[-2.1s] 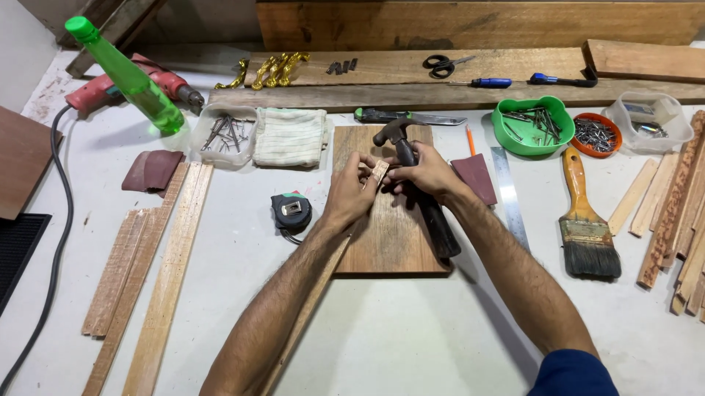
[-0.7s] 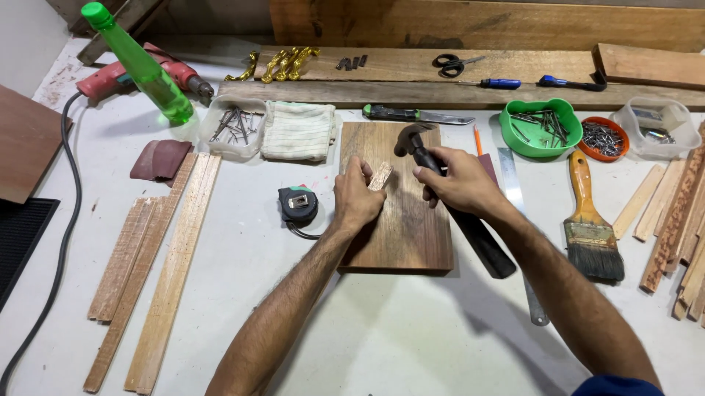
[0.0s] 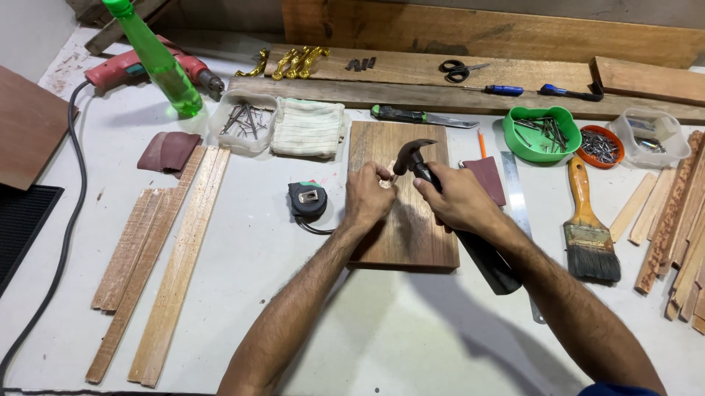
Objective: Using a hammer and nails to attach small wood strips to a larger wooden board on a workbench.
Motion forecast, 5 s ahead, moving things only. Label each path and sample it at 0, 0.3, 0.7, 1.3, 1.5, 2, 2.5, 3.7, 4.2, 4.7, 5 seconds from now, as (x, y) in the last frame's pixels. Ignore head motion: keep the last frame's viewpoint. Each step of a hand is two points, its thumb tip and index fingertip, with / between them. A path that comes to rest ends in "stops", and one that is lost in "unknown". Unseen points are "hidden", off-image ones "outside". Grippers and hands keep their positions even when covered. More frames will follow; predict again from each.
long joined wood strip: (388, 183) (389, 182) (390, 179) (387, 180) (387, 178) (387, 178) (329, 293) (377, 177) (384, 159) (377, 169) (383, 172)
left hand: (392, 187)/(385, 176) (394, 188)/(387, 179) (387, 189)/(385, 176) (392, 187)/(383, 173) (392, 188)/(379, 167) (390, 190)/(380, 170) (395, 184)/(379, 170) (345, 120)/(328, 119) (381, 153)/(381, 156) (373, 163)/(366, 165) (379, 161)/(367, 164)
right hand: (418, 181)/(425, 185) (416, 181)/(424, 183) (414, 185)/(421, 185) (410, 189)/(418, 185) (412, 186)/(419, 183) (411, 186)/(417, 180) (419, 186)/(424, 173) (396, 224)/(397, 194) (390, 164)/(383, 164) (383, 182)/(374, 191) (386, 178)/(377, 176)

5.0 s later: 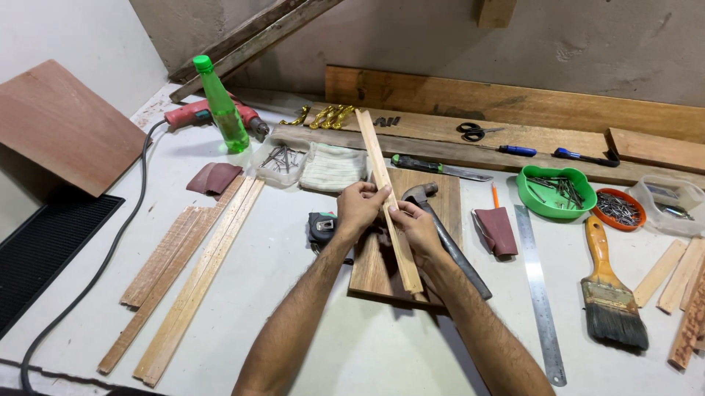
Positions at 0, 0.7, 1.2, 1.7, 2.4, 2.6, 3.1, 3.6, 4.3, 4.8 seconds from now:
claw hammer with black handle: (447, 240) (447, 240) (447, 240) (447, 237) (456, 228) (455, 226) (506, 254) (662, 316) (678, 302) (680, 308)
long joined wood strip: (390, 202) (380, 205) (368, 220) (362, 233) (361, 246) (357, 246) (375, 231) stops
left hand: (387, 192)/(377, 195) (379, 184)/(371, 199) (369, 209)/(367, 208) (365, 230)/(360, 222) (382, 211)/(371, 196) (381, 214)/(370, 201) (441, 214)/(441, 198) (579, 271)/(585, 256) (618, 270)/(620, 265) (633, 286)/(618, 265)
right hand: (392, 206)/(384, 206) (385, 206)/(378, 218) (379, 223)/(379, 225) (426, 216)/(441, 212) (428, 210)/(442, 205) (425, 206)/(439, 201) (483, 215)/(496, 215) (636, 267)/(657, 276) (655, 252)/(676, 260) (658, 260)/(682, 268)

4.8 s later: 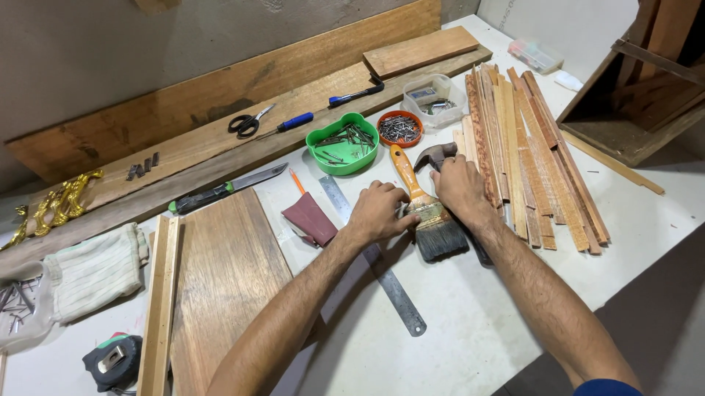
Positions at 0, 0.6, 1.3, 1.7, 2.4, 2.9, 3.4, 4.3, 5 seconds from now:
long joined wood strip: (161, 314) (161, 314) (161, 314) (161, 314) (161, 314) (161, 314) (165, 390) (163, 385) (178, 369)
short thin wood strip: outside outside outside outside outside (113, 297) (235, 243) (241, 245) (234, 246)
left hand: (419, 221)/(404, 205) (395, 225)/(386, 210) (45, 375)/(34, 365) outside outside (87, 285)/(89, 279) (174, 260)/(170, 249) (186, 261)/(187, 248) (187, 243)/(185, 236)
right hand: (432, 175)/(450, 170) (392, 182)/(398, 163) (68, 348)/(64, 333) outside outside (97, 266)/(91, 260) (204, 241)/(200, 233) (204, 242)/(201, 239) (195, 244)/(193, 239)

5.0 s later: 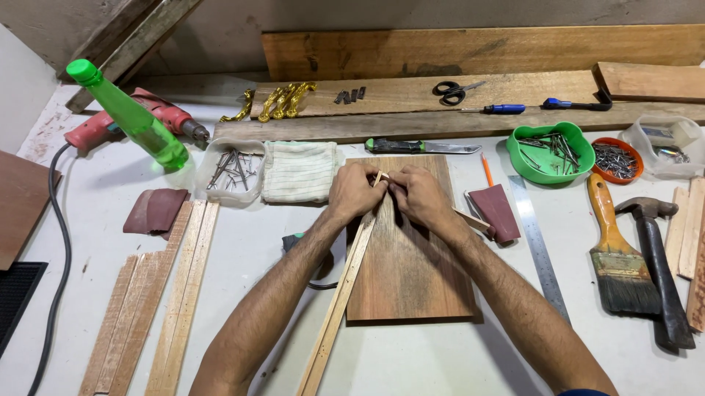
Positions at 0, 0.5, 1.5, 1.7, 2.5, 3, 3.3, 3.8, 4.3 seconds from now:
long joined wood strip: (344, 286) (346, 282) (351, 286) (349, 289) (327, 298) (311, 279) (301, 267) (284, 247) (293, 242)
short thin wood strip: (441, 207) (441, 198) (445, 201) (446, 207) (442, 201) (438, 195) (431, 189) (420, 180) (415, 194)
left hand: (386, 182)/(381, 174) (384, 180)/(382, 173) (380, 172)/(380, 176) (383, 175)/(381, 181) (385, 153)/(381, 143) (394, 148)/(395, 136) (409, 174)/(412, 146) (412, 212)/(413, 191) (412, 254)/(413, 219)
right hand: (391, 185)/(388, 180) (393, 185)/(389, 176) (391, 186)/(387, 178) (392, 187)/(389, 181) (393, 161)/(386, 149) (402, 159)/(391, 134) (413, 170)/(411, 148) (422, 195)/(413, 187) (412, 226)/(413, 206)

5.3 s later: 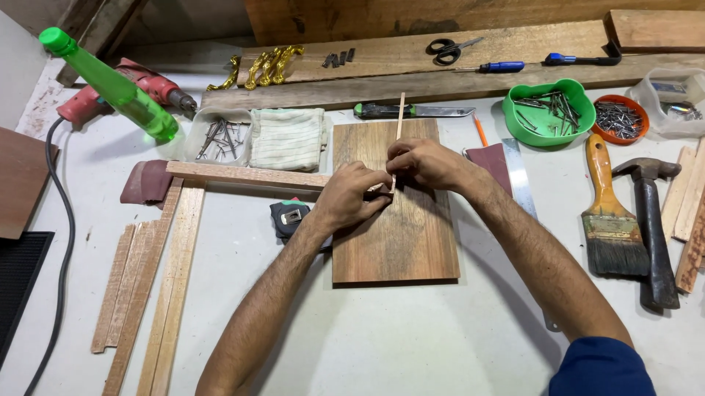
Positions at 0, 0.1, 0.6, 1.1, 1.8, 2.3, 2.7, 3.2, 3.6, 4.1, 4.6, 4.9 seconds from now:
left hand: (389, 201)/(389, 188) (389, 200)/(390, 187) (381, 190)/(378, 181) (376, 183)/(376, 166) (383, 192)/(374, 181) (383, 194)/(377, 178) (385, 193)/(379, 182) (385, 194)/(376, 186) (386, 198)/(380, 186) (385, 197)/(377, 187) (388, 198)/(381, 179) (381, 193)/(378, 183)
right hand: (403, 175)/(387, 171) (404, 174)/(388, 170) (409, 173)/(395, 166) (404, 175)/(399, 169) (390, 163)/(382, 156) (397, 165)/(381, 161) (400, 167)/(380, 164) (395, 173)/(379, 166) (390, 188)/(376, 170) (389, 192)/(385, 162) (392, 191)/(385, 166) (392, 181)/(386, 168)

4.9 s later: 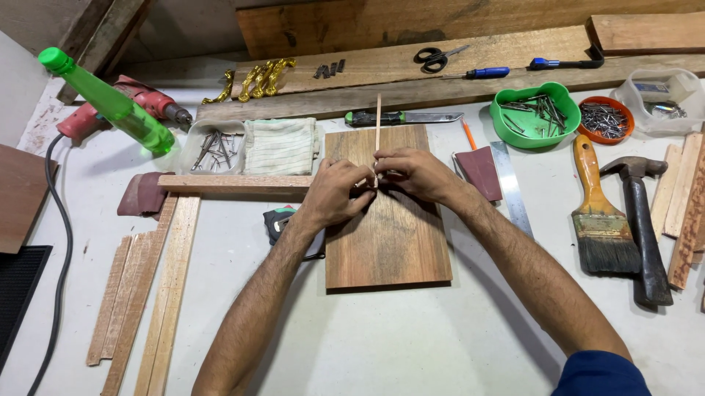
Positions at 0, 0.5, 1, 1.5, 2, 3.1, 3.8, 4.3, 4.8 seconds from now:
claw hammer with black handle: (642, 227) (642, 227) (642, 227) (642, 227) (642, 227) (642, 227) (646, 228) (651, 210) (478, 197)
left hand: (373, 194)/(370, 184) (375, 195)/(372, 187) (372, 194)/(370, 173) (421, 178)/(414, 164) (570, 144)/(572, 134) (631, 104)/(636, 93) (637, 136)/(631, 131) (554, 162)/(550, 155) (378, 174)/(375, 170)
right hand: (383, 182)/(377, 169) (381, 182)/(375, 169) (386, 178)/(377, 164) (433, 168)/(432, 159) (607, 128)/(608, 127) (659, 92)/(654, 90) (639, 149)/(647, 150) (656, 168)/(667, 178) (445, 173)/(453, 170)

